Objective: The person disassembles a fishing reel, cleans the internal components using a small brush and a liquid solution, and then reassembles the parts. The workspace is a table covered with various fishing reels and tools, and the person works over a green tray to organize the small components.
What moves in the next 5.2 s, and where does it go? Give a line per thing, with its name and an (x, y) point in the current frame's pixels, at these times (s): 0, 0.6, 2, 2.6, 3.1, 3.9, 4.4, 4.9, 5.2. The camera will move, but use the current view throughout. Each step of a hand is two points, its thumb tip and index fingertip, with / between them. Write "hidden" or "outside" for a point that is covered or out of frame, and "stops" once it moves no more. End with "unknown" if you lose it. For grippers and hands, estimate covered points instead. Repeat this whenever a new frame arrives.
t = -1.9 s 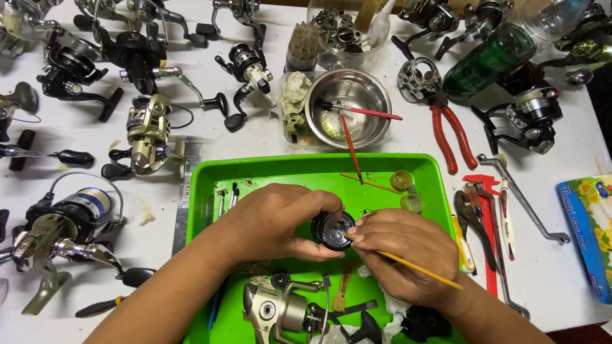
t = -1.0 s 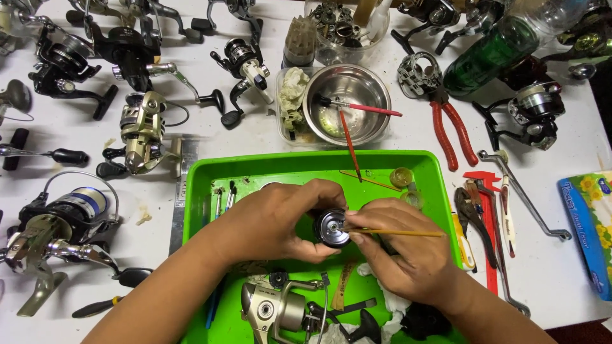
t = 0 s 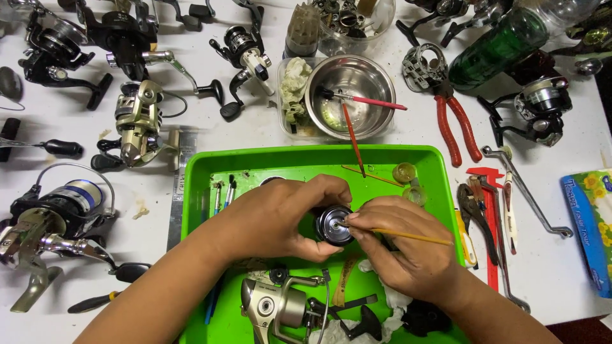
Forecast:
long wooden skewer: (395, 233) (388, 226) (399, 223) (395, 228) (397, 234) (402, 235) (404, 238) (405, 242) (402, 243)
right hand: (354, 230)/(354, 220) (352, 228)/(353, 222) (357, 226)/(355, 219) (355, 229)/(353, 224) (356, 230)/(355, 226) (359, 232)/(357, 230) stops

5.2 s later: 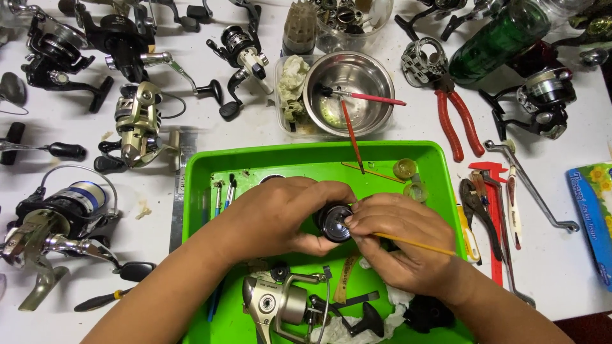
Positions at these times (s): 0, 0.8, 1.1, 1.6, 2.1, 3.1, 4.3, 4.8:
long wooden skewer: (400, 239) (396, 239) (403, 227) (404, 228) (403, 229) (410, 224) (412, 233) (415, 239)

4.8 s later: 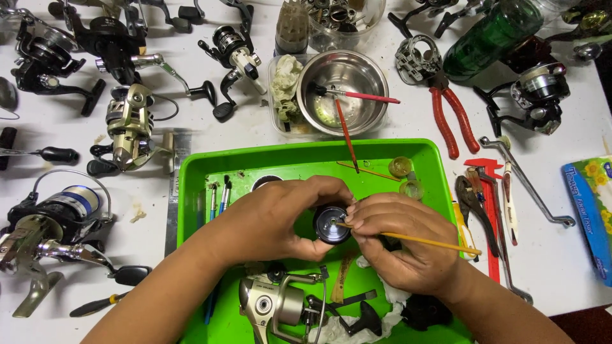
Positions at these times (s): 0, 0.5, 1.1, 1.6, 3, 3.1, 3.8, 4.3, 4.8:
black reel spool: (332, 225) (331, 224) (330, 225) (331, 225) (327, 208) (320, 197) (287, 203) (268, 198) (310, 245)
long wooden skewer: (408, 238) (412, 246) (413, 247) (414, 234) (433, 216) (464, 205) (529, 202) (549, 245) (464, 309)
left hand: (323, 248)/(347, 202) (322, 249)/(349, 200) (324, 250)/(347, 199) (328, 248)/(342, 198) (330, 242)/(332, 190) (325, 230)/(325, 185) (296, 232)/(276, 207) (241, 185)/(249, 193) (279, 228)/(304, 233)
right hand: (357, 232)/(360, 229) (357, 236)/(360, 235) (359, 237)/(361, 235) (360, 230)/(363, 228) (371, 218)/(373, 210) (393, 208)/(397, 202) (466, 204)/(475, 197) (474, 235)/(483, 230) (391, 298)/(395, 290)

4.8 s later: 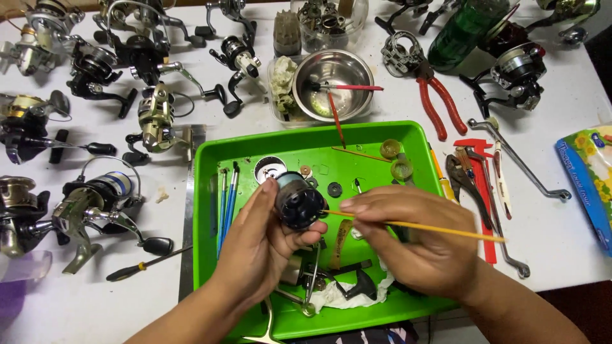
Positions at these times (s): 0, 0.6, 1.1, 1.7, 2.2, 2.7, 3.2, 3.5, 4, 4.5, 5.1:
black reel spool: (299, 202) (308, 201) (308, 204) (306, 201) (303, 198) (287, 179) (291, 169) (296, 186) (301, 200) stops
long wooden skewer: (413, 226) (383, 221) (378, 225) (371, 231) (367, 231) (449, 205) (466, 185) (453, 184) (422, 178) (358, 175) (362, 175)
left hand: (272, 185)/(295, 194) (285, 185)/(301, 194) (285, 186)/(298, 199) (281, 185)/(292, 196) (280, 181)/(295, 190) (266, 165)/(268, 170) (302, 187)/(287, 173) (306, 210)/(295, 184) (308, 230)/(305, 176) (307, 230)/(303, 182) (306, 227)/(302, 182)
right hand: (357, 225)/(358, 215) (341, 217)/(336, 208) (339, 216)/(331, 210) (333, 217)/(326, 208) (330, 214)/(324, 205) (385, 192)/(391, 186) (422, 173)/(433, 168) (413, 171)/(421, 171) (369, 185)/(369, 181) (327, 190)/(324, 184) (328, 187)/(326, 180)

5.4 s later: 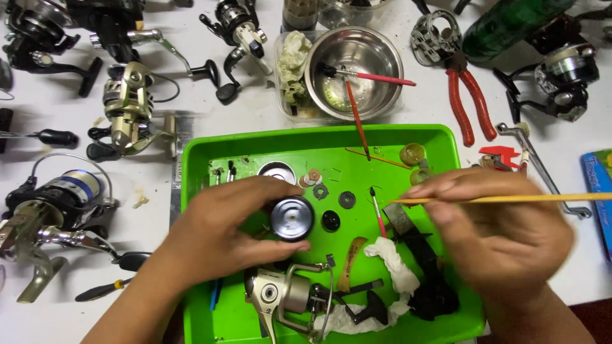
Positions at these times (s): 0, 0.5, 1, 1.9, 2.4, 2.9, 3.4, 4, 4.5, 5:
black reel spool: (292, 218) (198, 191) (185, 179) (186, 176) (193, 177) (252, 216) (290, 235) (288, 223) (271, 211) (268, 215)
long wooden skewer: (497, 199) (576, 218) (573, 224) (536, 204) (521, 212) (501, 224) (543, 240) (404, 253) (515, 218) (375, 251)
crumpled white tissue wad: (394, 265) (394, 265) (394, 265) (394, 265) (394, 265) (394, 265) (394, 265) (391, 260) (482, 217) (387, 278)
left hand: (303, 253)/(296, 197) (223, 213)/(196, 162) (209, 195)/(178, 152) (214, 196)/(180, 154) (225, 196)/(187, 161) (272, 244)/(253, 194) (291, 261)/(293, 219) (303, 255)/(291, 203) (289, 240)/(274, 186) (282, 244)/(271, 193)
right hand: (431, 204)/(443, 195) (591, 224)/(592, 197) (577, 226)/(590, 200) (562, 202)/(532, 193) unknown

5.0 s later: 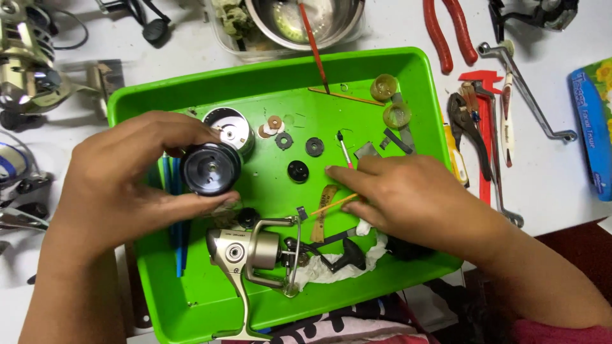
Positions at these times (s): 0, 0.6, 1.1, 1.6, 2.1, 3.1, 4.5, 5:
black reel spool: (211, 168) (157, 149) (181, 161) (239, 191) (246, 192) (247, 194) (278, 180) (274, 177)
long wooden skewer: (349, 199) (391, 229) (409, 172) (378, 162) (401, 156) (457, 161) (532, 116) outside
crumpled white tissue wad: (364, 226) (369, 217) (390, 216) stops
grey rectangular block: (367, 153) (367, 153) (367, 153) (368, 155) (391, 152) (405, 140) (403, 135) (403, 135)
black reel body housing: (406, 248) (406, 248) (406, 248) (410, 241) (408, 239) (415, 227) stops
left hand: (235, 201)/(210, 142) (193, 179)/(145, 119) (205, 192)/(172, 134) (253, 222)/(238, 169) (254, 219)/(244, 168) (253, 224)/(248, 173) (282, 208)/(274, 183) (281, 200)/(273, 180)
right hand: (348, 210)/(329, 169) (386, 223)/(382, 214) (396, 178)/(391, 148) (368, 172)/(368, 140) (389, 172)/(388, 129) (424, 175)/(436, 130) (476, 113)/(510, 90) outside

